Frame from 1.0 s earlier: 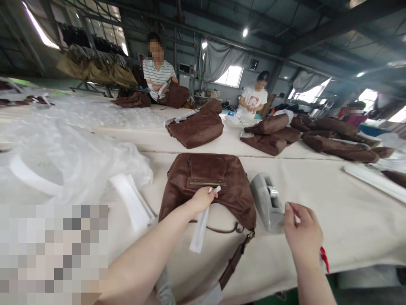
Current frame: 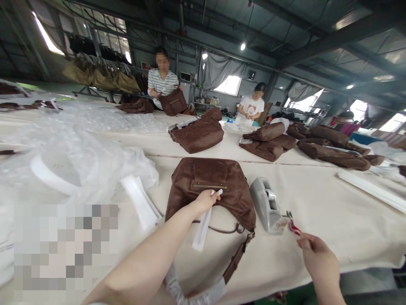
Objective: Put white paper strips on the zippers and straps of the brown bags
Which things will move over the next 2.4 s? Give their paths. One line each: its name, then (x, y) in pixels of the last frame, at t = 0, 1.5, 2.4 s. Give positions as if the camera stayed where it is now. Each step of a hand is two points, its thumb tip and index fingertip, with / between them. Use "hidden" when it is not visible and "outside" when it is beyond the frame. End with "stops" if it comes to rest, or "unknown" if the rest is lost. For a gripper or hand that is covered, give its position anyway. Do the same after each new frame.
right hand: (295, 231)/(295, 233) (218, 200)/(221, 203) (228, 190)/(227, 201)

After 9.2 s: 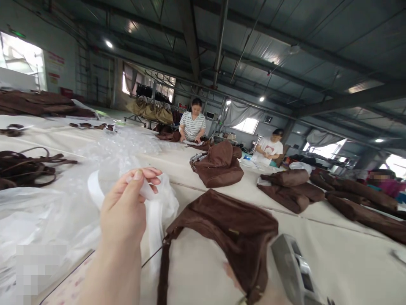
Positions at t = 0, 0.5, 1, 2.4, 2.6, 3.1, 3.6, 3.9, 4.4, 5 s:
brown shoulder bag: hidden hidden (231, 230) (211, 228) stops
long white paper strip: hidden hidden (238, 289) outside stops
small white paper piece: (145, 188) hidden hidden (230, 248) (231, 256) (233, 251) (236, 247) (233, 252) stops
left hand: (148, 172)/(155, 179) (191, 187)/(193, 195) (190, 247)/(183, 242) (233, 256)/(235, 259) (232, 263)/(234, 264) (233, 256)/(235, 260) (237, 251)/(235, 257) (235, 246)/(236, 250) (234, 250)/(237, 255) (231, 249)/(236, 257)

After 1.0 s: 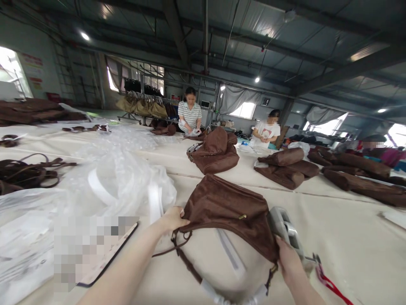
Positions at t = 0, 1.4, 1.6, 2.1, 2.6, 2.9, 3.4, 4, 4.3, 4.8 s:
brown shoulder bag: (226, 208) (209, 209) stops
long white paper strip: (231, 252) (226, 266) stops
left hand: (189, 225)/(182, 221) (227, 228)/(229, 230) (227, 233)/(229, 234) (228, 228)/(230, 231) (231, 224)/(230, 229) (229, 220)/(230, 224) (228, 223)/(231, 227) (226, 222)/(230, 229) (228, 227)/(228, 228) (225, 217)/(228, 224)
right hand: (273, 234)/(270, 233) (232, 224)/(233, 222) (232, 224)/(233, 223) (231, 224)/(232, 223) (235, 216)/(233, 222) (233, 221)/(232, 230) (234, 225)/(229, 226) (229, 223)/(228, 229) (229, 222)/(232, 228) (229, 219)/(233, 228)

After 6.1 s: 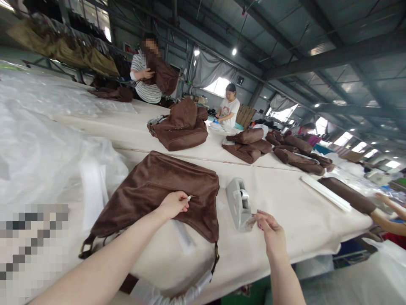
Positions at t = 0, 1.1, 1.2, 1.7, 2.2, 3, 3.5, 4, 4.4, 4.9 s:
small white paper piece: (188, 198) (182, 201) (182, 201) (182, 204) (184, 205) (184, 201) (188, 209) hidden hidden hidden
piece of clear tape: (252, 218) (194, 190) (184, 195) hidden hidden hidden hidden hidden hidden hidden
left hand: (189, 200)/(189, 203) (178, 206)/(182, 205) (178, 205)/(182, 201) (178, 205)/(182, 206) (180, 207)/(185, 208) (183, 202)/(181, 208) (182, 208)/(188, 205) (187, 203)/(188, 198) (184, 198)/(185, 201) (186, 200)/(187, 199)
right hand: (258, 217)/(256, 219) (196, 192)/(195, 197) (186, 195)/(185, 201) (183, 207)/(182, 211) (180, 208)/(181, 215) (187, 200)/(186, 205) (188, 201)/(186, 210) (180, 213)/(179, 216) (182, 213)/(178, 219) (191, 200)/(195, 208)

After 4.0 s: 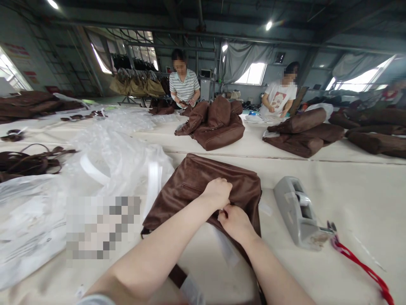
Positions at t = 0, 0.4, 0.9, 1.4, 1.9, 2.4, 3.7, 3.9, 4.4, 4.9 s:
brown shoulder bag: (208, 186) (208, 186) (207, 185) (231, 185) stops
left hand: (228, 203)/(228, 197) (224, 197)/(226, 200) (226, 199)/(227, 198) (224, 192)/(226, 188) (206, 169)/(207, 168) (209, 176)/(208, 171) (150, 201)/(150, 197) (151, 198)/(146, 201) (149, 199)/(147, 202) (124, 201)/(129, 202)
right hand: (222, 212)/(221, 215) (223, 212)/(221, 218) (232, 199)/(237, 208) (234, 209)/(234, 213) (221, 200)/(219, 200) (236, 199)/(234, 203) (217, 211)/(226, 220) stops

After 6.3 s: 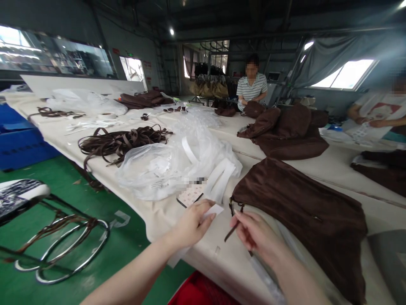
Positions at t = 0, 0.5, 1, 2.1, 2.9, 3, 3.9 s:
long white paper strip: (193, 233) (212, 247) (235, 265) (208, 281) (213, 279) (211, 276) (219, 260)
left hand: (215, 216)/(216, 218) (241, 218)/(240, 218) (261, 257)/(258, 260) (238, 266)/(230, 269) (233, 255)/(222, 269) (232, 251)/(220, 265) (235, 230)/(227, 245)
right hand: (233, 211)/(232, 225) (249, 199)/(243, 218) (249, 221)/(247, 226) (254, 226)/(248, 226) (248, 222)/(245, 229) (247, 223)/(244, 227) (247, 227)/(240, 232)

